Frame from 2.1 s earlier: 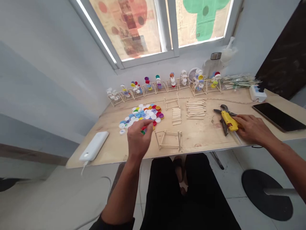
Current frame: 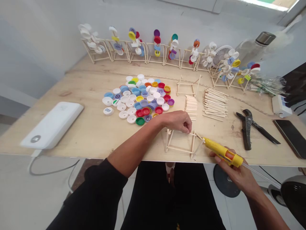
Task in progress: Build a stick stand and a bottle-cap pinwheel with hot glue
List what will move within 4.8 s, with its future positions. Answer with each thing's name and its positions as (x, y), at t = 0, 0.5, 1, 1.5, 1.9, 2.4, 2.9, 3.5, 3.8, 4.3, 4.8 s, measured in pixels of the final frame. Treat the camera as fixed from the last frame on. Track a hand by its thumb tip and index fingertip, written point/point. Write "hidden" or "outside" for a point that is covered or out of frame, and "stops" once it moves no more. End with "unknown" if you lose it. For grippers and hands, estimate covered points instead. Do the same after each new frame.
yellow hot glue gun: (223, 152) (223, 152) (221, 151) (219, 149) (218, 148) (217, 148) (217, 147) (218, 148) (218, 147) (225, 146) (257, 156)
right hand: (216, 158)/(211, 153) (215, 159)/(212, 154) (214, 157)/(211, 153) (213, 156)/(210, 152) (212, 155)/(211, 155) (212, 154)/(211, 153) (212, 153)/(211, 151) (212, 153)/(212, 150) (212, 153)/(211, 150) (220, 154)/(214, 151) (240, 159)/(234, 150)

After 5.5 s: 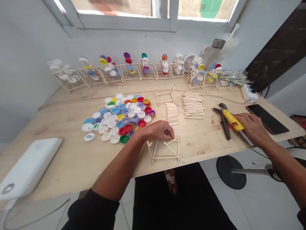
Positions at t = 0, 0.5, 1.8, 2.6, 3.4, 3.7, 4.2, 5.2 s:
left hand: (170, 140)/(173, 141) (170, 140)/(173, 141) (171, 140)/(172, 140) (171, 140)/(172, 139) (169, 139)/(172, 140) (171, 140)/(174, 138) (145, 134)/(146, 130) (153, 160)/(153, 156)
right hand: (237, 125)/(231, 119) (200, 151)/(196, 144) (177, 155)/(179, 159) (177, 154)/(180, 159) (179, 154)/(181, 159) (179, 154)/(181, 159) (179, 155)/(182, 159) (179, 157)/(182, 160)

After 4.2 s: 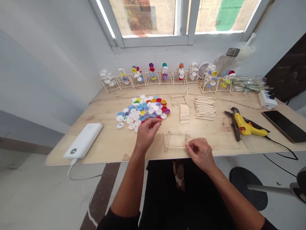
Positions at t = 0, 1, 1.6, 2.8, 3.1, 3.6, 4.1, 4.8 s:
left hand: (161, 124)/(162, 122) (166, 146)/(166, 145) (166, 146)/(166, 145) (166, 144)/(166, 141) stops

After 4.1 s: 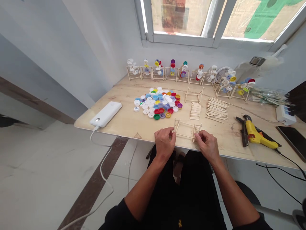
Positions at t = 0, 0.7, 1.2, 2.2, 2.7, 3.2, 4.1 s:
left hand: (174, 133)/(174, 131) (174, 134)/(175, 131) (174, 134)/(175, 131) (190, 136)/(195, 130) stops

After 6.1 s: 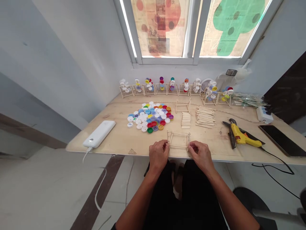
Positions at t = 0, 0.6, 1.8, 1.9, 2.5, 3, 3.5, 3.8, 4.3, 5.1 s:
wooden stick stand frame: (178, 141) (179, 141) (179, 141) (178, 141) (170, 139) (172, 139) (173, 138) stops
left hand: (168, 145)/(169, 144) (167, 145)/(169, 145) (167, 145)/(169, 146) (167, 144)/(168, 146) (160, 143)/(160, 141) (161, 140)/(161, 136) (163, 140)/(164, 137) stops
right hand: (189, 147)/(189, 148) (189, 147)/(189, 148) (189, 147)/(189, 149) (190, 146)/(189, 148) (196, 146)/(195, 146) (183, 141)/(182, 140) (182, 141)/(183, 144) stops

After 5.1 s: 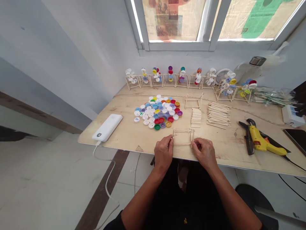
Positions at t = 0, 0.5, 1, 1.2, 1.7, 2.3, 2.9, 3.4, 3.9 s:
left hand: (172, 140)/(174, 137) (173, 141)/(174, 136) (173, 140)/(174, 137) (173, 140)/(174, 137) (172, 143)/(171, 136) (170, 142)/(170, 142) (170, 142)/(169, 139) (172, 140)/(170, 134) (170, 138)/(169, 131)
right hand: (193, 143)/(193, 146) (193, 143)/(193, 146) (193, 143)/(193, 147) (193, 143)/(193, 147) (197, 144)/(196, 141) (202, 145)/(200, 143) (202, 146)/(199, 144) (217, 134)/(214, 133) (219, 128)/(218, 129)

